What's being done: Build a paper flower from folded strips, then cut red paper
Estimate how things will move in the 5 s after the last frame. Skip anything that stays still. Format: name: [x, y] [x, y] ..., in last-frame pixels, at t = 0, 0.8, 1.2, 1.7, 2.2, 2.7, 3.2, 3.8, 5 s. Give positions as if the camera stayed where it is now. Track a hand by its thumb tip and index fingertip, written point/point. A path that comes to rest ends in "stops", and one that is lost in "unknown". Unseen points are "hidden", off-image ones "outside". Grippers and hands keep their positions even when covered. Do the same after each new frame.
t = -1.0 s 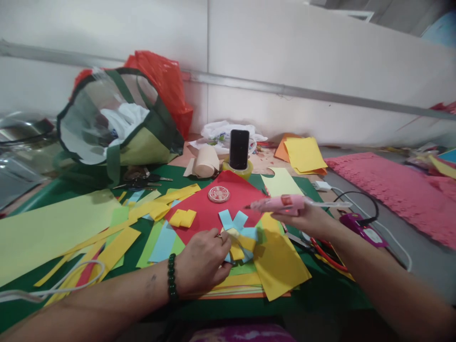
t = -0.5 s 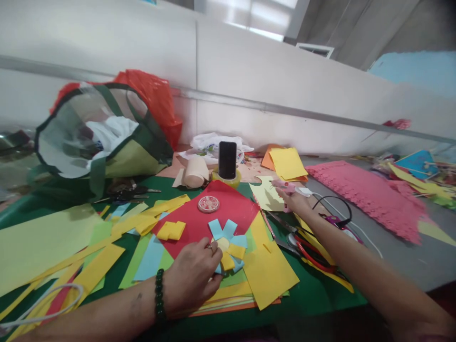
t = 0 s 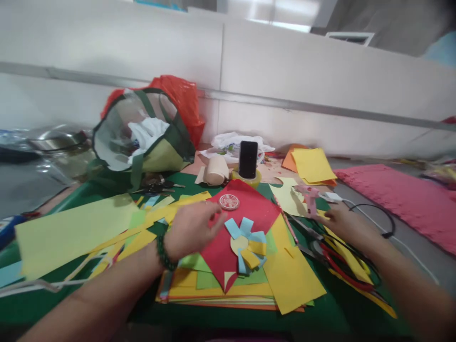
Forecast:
folded yellow paper strip: [201, 224] [201, 226] [227, 215] [253, 226] [251, 231] [250, 232] [250, 233] [252, 231] [250, 224]
left hand: [221, 214]/[217, 219] [199, 224]/[205, 220] [229, 209]/[217, 208] [232, 233]/[238, 235] [238, 243]/[243, 243] [241, 242]/[242, 244] [240, 242]/[241, 244] [241, 240]/[243, 242] [237, 234]/[247, 232]
right hand: [311, 213]/[325, 224] [293, 259]/[287, 256] [270, 248]/[265, 226] [252, 225]/[248, 216] [253, 228]/[244, 212] [254, 225]/[246, 210] [253, 227]/[247, 211] [250, 230]/[251, 202] [252, 223]/[257, 192]

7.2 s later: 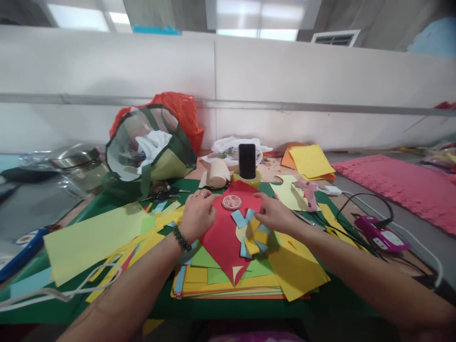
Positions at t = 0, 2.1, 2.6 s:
pink hot glue gun: [309, 191] [318, 202] [317, 196]
left hand: [210, 206]/[219, 196] [242, 236]/[240, 234] [247, 221]/[238, 214]
right hand: [254, 213]/[253, 195] [304, 211]/[289, 202] [303, 206]/[306, 216]

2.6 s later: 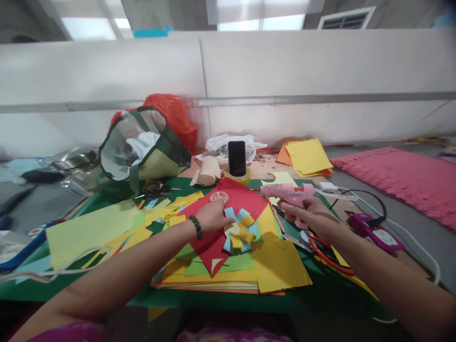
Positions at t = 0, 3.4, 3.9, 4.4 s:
pink hot glue gun: [292, 194] hidden hidden [275, 195]
left hand: [232, 219]/[224, 211] [220, 245]/[223, 248] stops

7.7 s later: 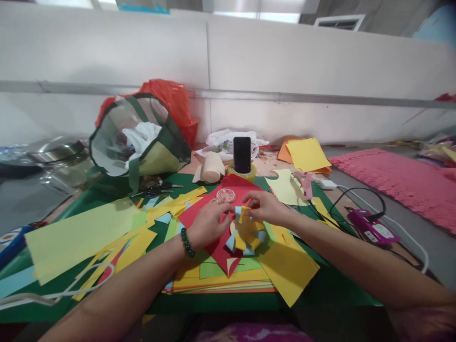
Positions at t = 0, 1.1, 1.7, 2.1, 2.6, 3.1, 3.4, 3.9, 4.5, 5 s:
blue and yellow paper flower: [244, 235] [244, 233] [244, 230] [244, 229] [245, 235] [222, 196] [221, 194] [193, 180] [193, 177] [199, 183]
left hand: [229, 215]/[235, 214] [239, 227]/[242, 229] [226, 215]/[236, 222] [231, 216]/[231, 216] [238, 223]/[234, 205] [224, 197]/[221, 193] [221, 194]/[217, 190] [197, 177]/[194, 177] [195, 175]/[191, 169] [205, 181]/[203, 175]
right hand: [246, 212]/[242, 207] [249, 211]/[245, 204] [245, 220]/[244, 196] [243, 217]/[248, 206] [245, 216]/[239, 206] [246, 167]/[237, 172] [224, 202]/[223, 187] [239, 179]/[240, 195] [284, 169]/[279, 165] [252, 174]/[252, 189]

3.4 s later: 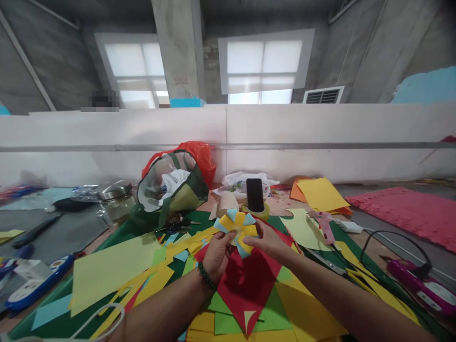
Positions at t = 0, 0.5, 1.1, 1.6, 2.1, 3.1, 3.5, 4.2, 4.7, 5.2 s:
blue and yellow paper flower: [237, 231] [212, 216] [213, 213] [218, 219] [239, 235] [243, 235] [242, 246] [238, 238] [244, 233] [242, 229]
left hand: [238, 230]/[234, 227] [217, 213]/[214, 213] [215, 212]/[211, 206] [224, 217]/[221, 212] [241, 230]/[234, 220] [247, 237]/[241, 231] [247, 242]/[242, 234] [240, 233]/[235, 226] [237, 227]/[233, 216] [245, 234]/[241, 228]
right hand: [241, 237]/[239, 224] [254, 216]/[256, 232] [296, 207]/[292, 204] [265, 212]/[267, 226] [261, 222]/[248, 214] [251, 244]/[247, 227] [251, 252]/[243, 230] [275, 207]/[274, 208] [249, 239]/[249, 228] [245, 237]/[247, 230]

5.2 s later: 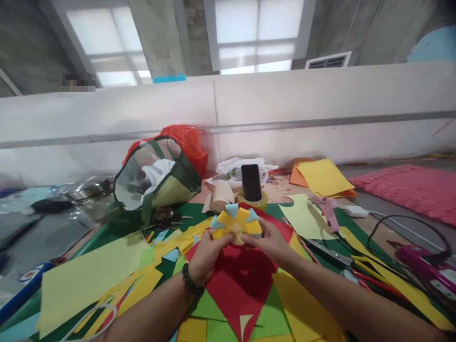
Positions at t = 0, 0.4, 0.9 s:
blue and yellow paper flower: [236, 226] [220, 213] [236, 226]
left hand: [238, 233]/[235, 224] [222, 221]/[218, 221] [238, 234]/[233, 231]
right hand: [239, 236]/[242, 226] [268, 206]/[271, 218] [244, 237]/[243, 211]

